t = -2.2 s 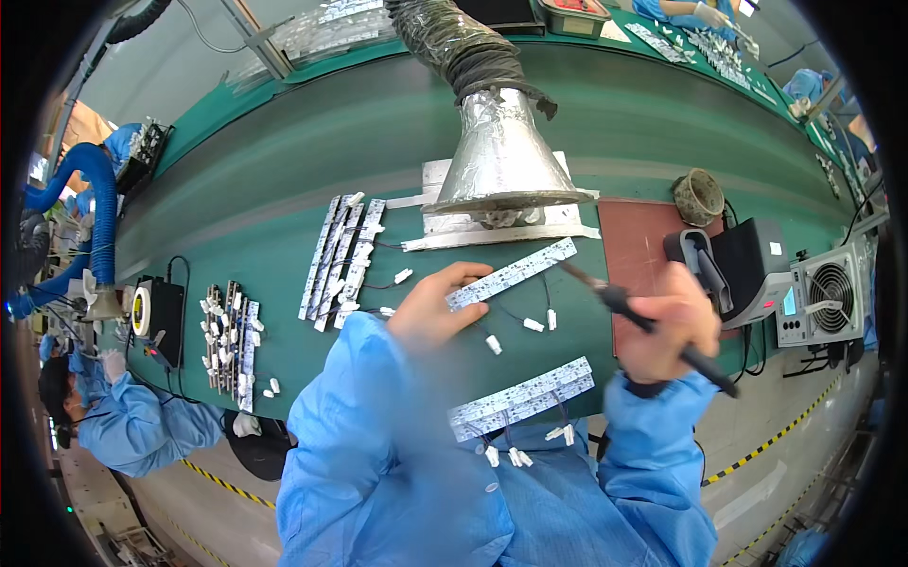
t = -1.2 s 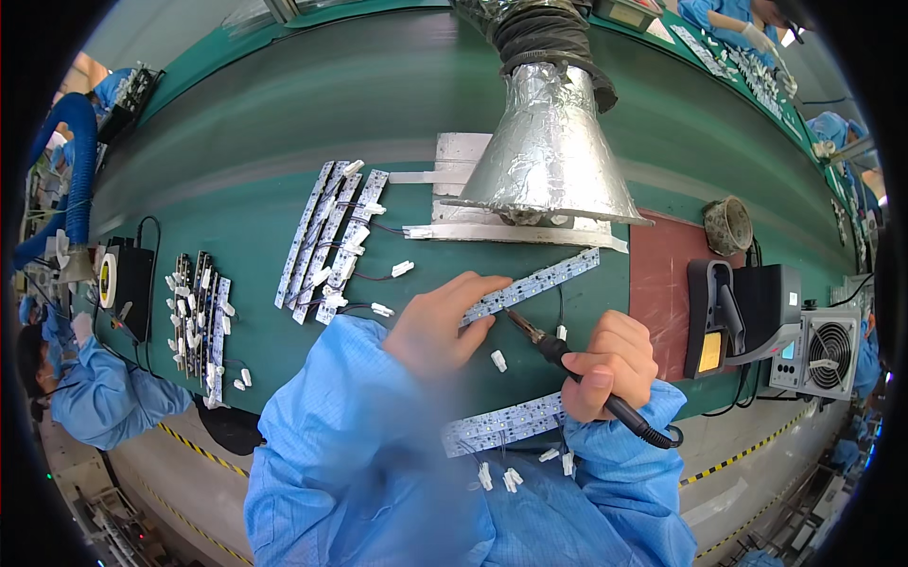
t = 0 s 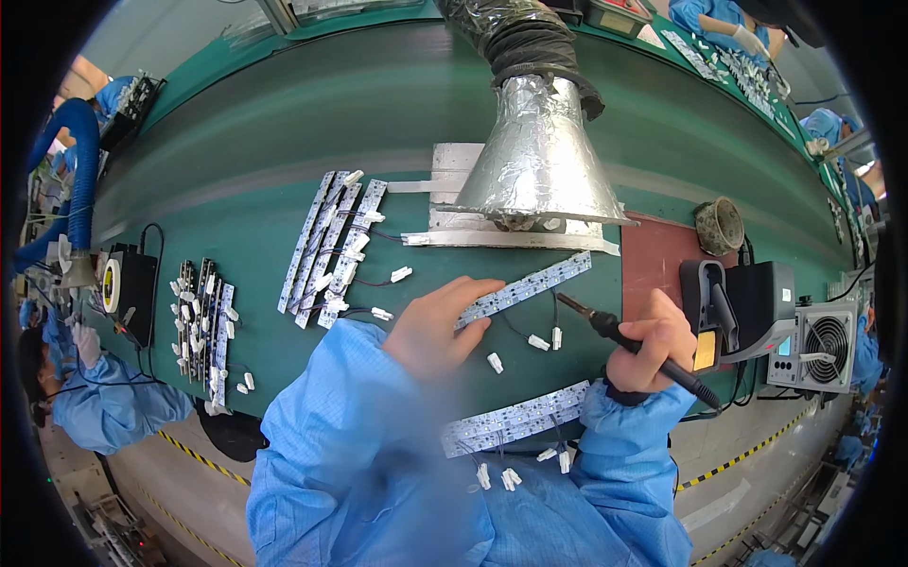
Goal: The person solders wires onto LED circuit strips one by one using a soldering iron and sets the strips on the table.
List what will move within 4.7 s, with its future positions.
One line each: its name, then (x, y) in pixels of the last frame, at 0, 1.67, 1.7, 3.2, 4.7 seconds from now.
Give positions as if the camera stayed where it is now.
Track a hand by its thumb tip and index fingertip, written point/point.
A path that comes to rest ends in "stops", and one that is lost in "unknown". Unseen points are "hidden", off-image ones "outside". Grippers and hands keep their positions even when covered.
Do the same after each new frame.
black soldering iron: (624, 336) (633, 323) (638, 319) (667, 305) (670, 307)
white LED strip with wires: (524, 289) (525, 286) (525, 287) (528, 284) (364, 243)
left hand: (484, 322)/(497, 285) (482, 323)/(498, 284) (482, 323)/(498, 284) (480, 326)/(490, 289) (363, 326)/(349, 253)
right hand: (661, 322)/(627, 333) (666, 303)/(634, 315) (676, 300)/(642, 314) (706, 282)/(669, 296) (705, 284)/(669, 299)

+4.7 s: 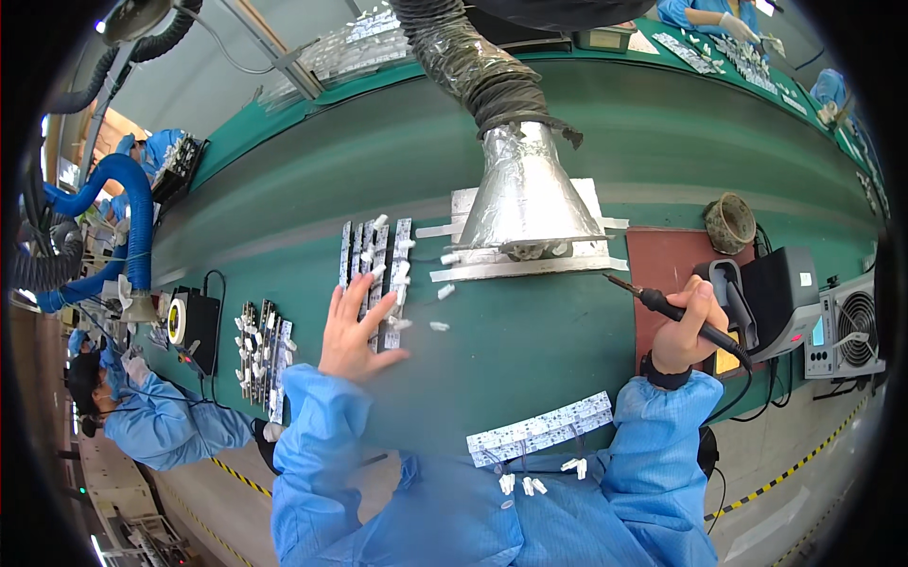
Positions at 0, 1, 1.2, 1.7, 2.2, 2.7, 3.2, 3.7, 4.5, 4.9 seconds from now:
bunch of wired LED strips: (370, 278) (443, 158) stops
left hand: (403, 355)/(386, 292) outside/(590, 563) outside outside outside outside outside outside outside/(431, 566) (437, 545)/(424, 549)
right hand: (703, 280)/(672, 301) (716, 271)/(684, 285) stops

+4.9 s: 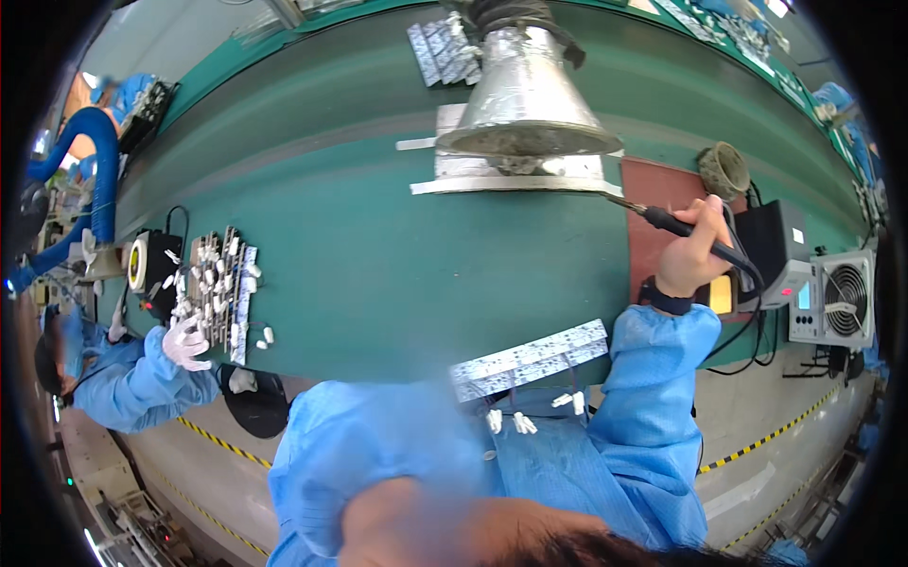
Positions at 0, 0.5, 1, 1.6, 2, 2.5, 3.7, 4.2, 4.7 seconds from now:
black soldering iron: (677, 225) (674, 223) (677, 224) (671, 225) (696, 228) (602, 288) (540, 293) (607, 271) (598, 266)
white LED strip with wires: (528, 350) (528, 350) (528, 350) (528, 348) (520, 256) (504, 241) (512, 235) stops
left hand: (425, 499)/(406, 504) (484, 483)/(473, 480) (489, 520)/(541, 491) (497, 371)/(497, 340) (491, 282)/(493, 258) (468, 268)/(483, 239) stops
right hand: (709, 198)/(677, 212) (709, 195)/(676, 213) (713, 198)/(679, 215) (705, 200)/(675, 213) (731, 214)/(703, 220) (643, 278)/(612, 286) (549, 287)/(546, 294) (635, 249)/(613, 271) (625, 238)/(604, 260)

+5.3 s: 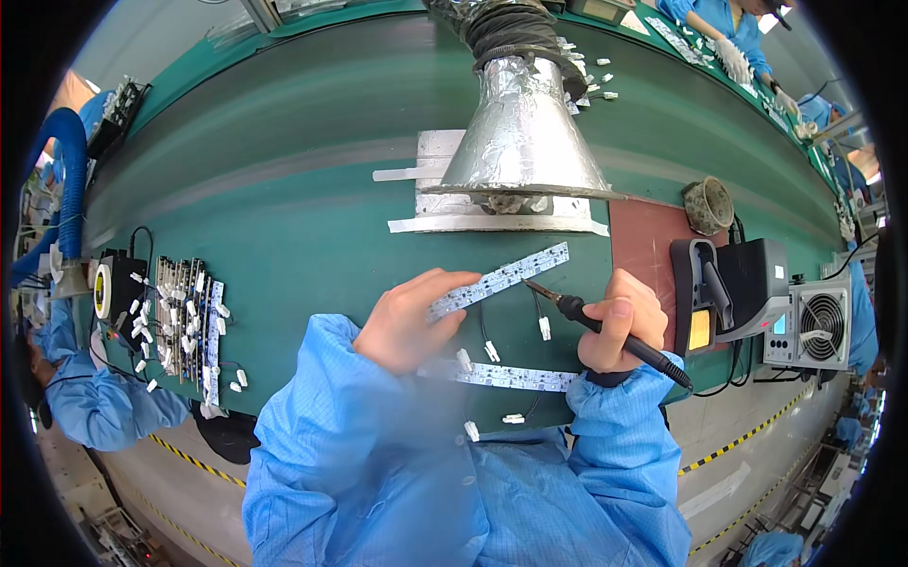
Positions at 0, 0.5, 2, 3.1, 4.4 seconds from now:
black soldering iron: (593, 320) (654, 292) (665, 291) (606, 349) (558, 350)
white LED strip with wires: (501, 278) (495, 278) (382, 293) (338, 238) (338, 238)
white LED strip with wires: (505, 376) (505, 376) (505, 376) (507, 272) (511, 275)
left hand: (459, 314)/(473, 276) (456, 313)/(470, 276) (350, 340)/(342, 296) (468, 309)/(477, 266) (470, 312)/(480, 273)
right hand: (621, 298)/(596, 311) (688, 266)/(657, 287) (702, 266)/(667, 285) (640, 338)/(611, 342) (572, 337)/(563, 345)

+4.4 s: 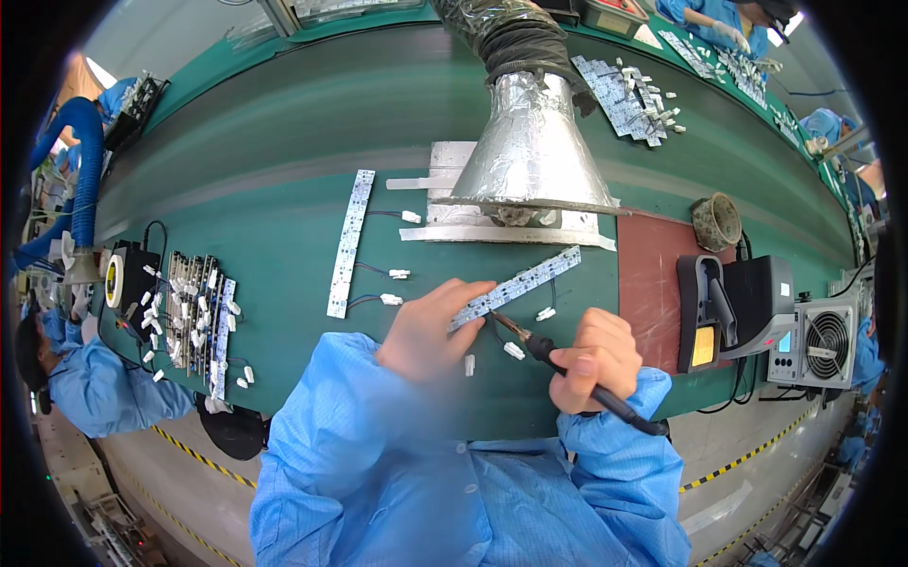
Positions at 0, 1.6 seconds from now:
black soldering iron: (559, 361) (603, 328)
right hand: (572, 349)/(564, 357) (632, 305)/(606, 319)

